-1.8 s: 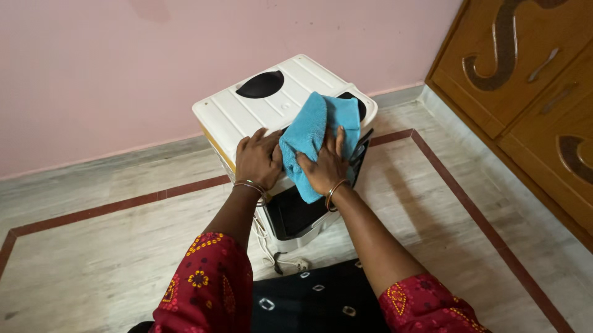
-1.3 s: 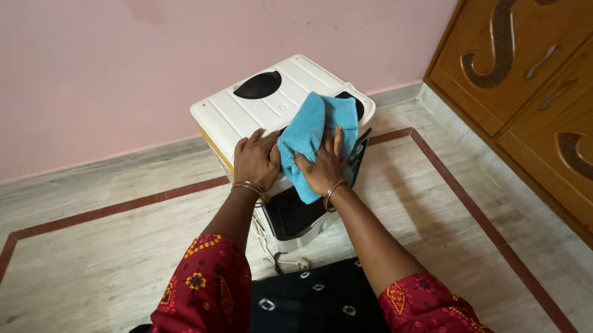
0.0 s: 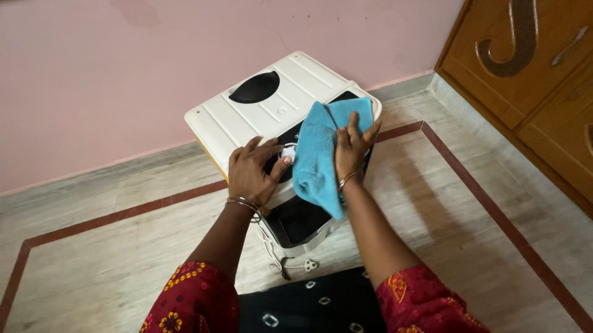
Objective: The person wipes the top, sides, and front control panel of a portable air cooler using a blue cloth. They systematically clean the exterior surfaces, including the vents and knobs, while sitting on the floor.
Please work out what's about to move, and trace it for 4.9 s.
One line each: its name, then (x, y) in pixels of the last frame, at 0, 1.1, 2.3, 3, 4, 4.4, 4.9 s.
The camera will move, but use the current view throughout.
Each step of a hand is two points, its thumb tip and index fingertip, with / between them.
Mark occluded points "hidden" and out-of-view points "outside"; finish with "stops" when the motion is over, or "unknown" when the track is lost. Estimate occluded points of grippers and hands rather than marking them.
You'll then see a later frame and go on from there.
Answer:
blue cloth: (324, 153) (377, 140) (318, 208) (314, 146) (250, 127) stops
white and black portable air cooler: (284, 148) (284, 148) (284, 148) (284, 148) (273, 155) (275, 152) (273, 148)
left hand: (292, 160)/(281, 151) (281, 159)/(281, 153) (282, 158)/(279, 149) (287, 161)/(267, 132) (268, 156)/(254, 140) (242, 148)/(237, 132) (239, 142)/(234, 127)
right hand: (342, 128)/(352, 114) (383, 133)/(384, 127) (309, 200)/(334, 175) (341, 144)/(330, 106) (310, 111)/(319, 101) (305, 120)/(317, 108) (307, 112)/(317, 108)

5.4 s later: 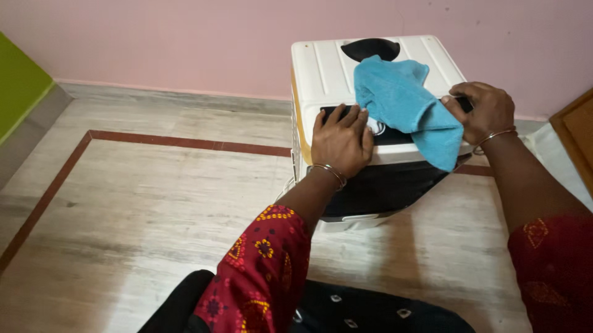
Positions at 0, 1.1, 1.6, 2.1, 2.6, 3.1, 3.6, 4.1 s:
blue cloth: (406, 104) (465, 160) (516, 254) outside (564, 329) outside outside (516, 278)
white and black portable air cooler: (372, 132) (391, 178) stops
left hand: (369, 130)/(365, 110) (428, 148)/(418, 119) (492, 209)/(480, 168) (462, 189)/(455, 167) (497, 197)/(483, 190) (497, 215)/(534, 227) (415, 193)/(442, 190) (443, 235)/(445, 244)
right hand: (444, 100)/(453, 97) (492, 175)/(483, 137) (576, 166)/(520, 153) outside/(581, 168) outside outside (519, 234)/(518, 176) (541, 193)/(590, 158)

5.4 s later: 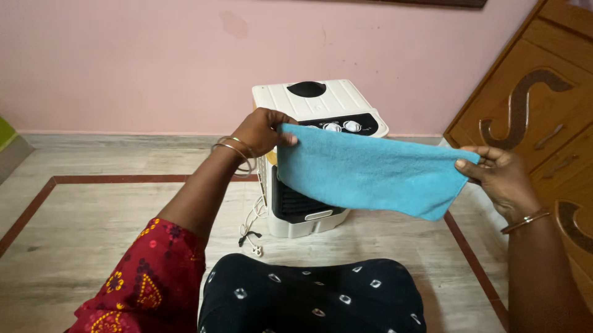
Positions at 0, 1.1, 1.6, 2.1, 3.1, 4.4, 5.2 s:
blue cloth: (371, 173) (349, 209) (361, 235) (340, 237) (379, 168) (354, 209) (351, 187)
left hand: (295, 142)/(297, 131) (359, 200)/(353, 185) (342, 236)/(343, 210) (326, 206)/(317, 194) (311, 158)/(298, 137) (294, 166)/(302, 135) (293, 162)/(303, 133)
right hand: (459, 164)/(462, 153) (369, 177)/(361, 177) (385, 212)/(375, 210) (357, 231)/(350, 222) (370, 175)/(388, 155) (356, 213)/(358, 202) (331, 198)/(335, 174)

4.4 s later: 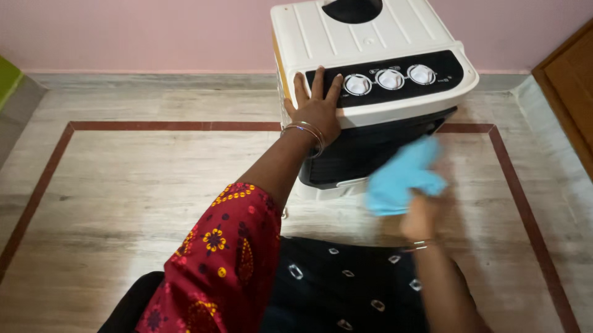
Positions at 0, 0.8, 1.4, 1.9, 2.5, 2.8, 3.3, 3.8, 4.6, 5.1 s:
blue cloth: (404, 178) (404, 147) (362, 163) (443, 154) (403, 154) (364, 165) (356, 174) (425, 154) (385, 162) (341, 172)
right hand: (407, 184)/(411, 169) (373, 160)/(382, 129) (340, 194)/(324, 166) (450, 152)/(453, 136) (372, 162)/(384, 136) (332, 169)/(348, 141) (347, 194)/(352, 169) (425, 148)/(444, 132) (347, 169)/(366, 143) (315, 187)/(315, 158)

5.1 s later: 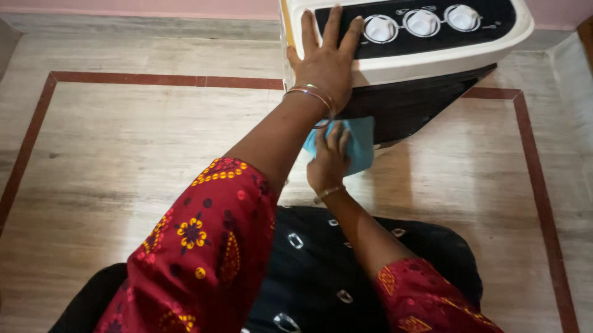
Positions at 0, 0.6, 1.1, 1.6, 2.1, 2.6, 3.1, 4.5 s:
blue cloth: (348, 144) (444, 146) (447, 135) (426, 134) (381, 144) (351, 150) (424, 166) (348, 152)
left hand: (335, 74)/(361, 16) (334, 81)/(355, 19) (335, 86)/(354, 25) (330, 80)/(355, 20) (331, 78)/(355, 26) (335, 79)/(356, 24) (332, 82)/(352, 22) (330, 77)/(350, 33)
right hand: (319, 160)/(321, 128) (460, 141)/(470, 126) (446, 136)/(463, 129) (398, 135)/(406, 123) (351, 136)/(358, 131) (326, 151)/(320, 133) (444, 156)/(451, 147) (321, 150)/(322, 139)

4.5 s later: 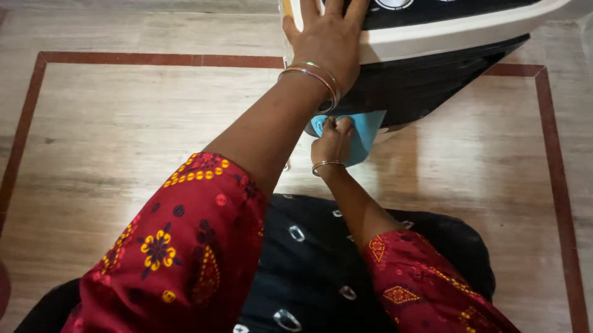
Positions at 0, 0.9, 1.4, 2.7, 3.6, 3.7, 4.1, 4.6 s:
blue cloth: (357, 135) (450, 112) (420, 128) (424, 149) (393, 140) (385, 140) (341, 145) (428, 148)
left hand: (339, 49)/outside (342, 53)/outside (341, 56)/outside (336, 49)/outside (333, 59)/(356, 9) (335, 54)/(359, 9) (335, 52)/(361, 3) (331, 56)/outside
right hand: (328, 132)/(329, 120) (437, 114)/(459, 96) (384, 134)/(396, 120) (440, 146)/(453, 125) (368, 144)/(379, 130) (356, 143)/(366, 126) (316, 149)/(320, 126) (443, 140)/(452, 128)

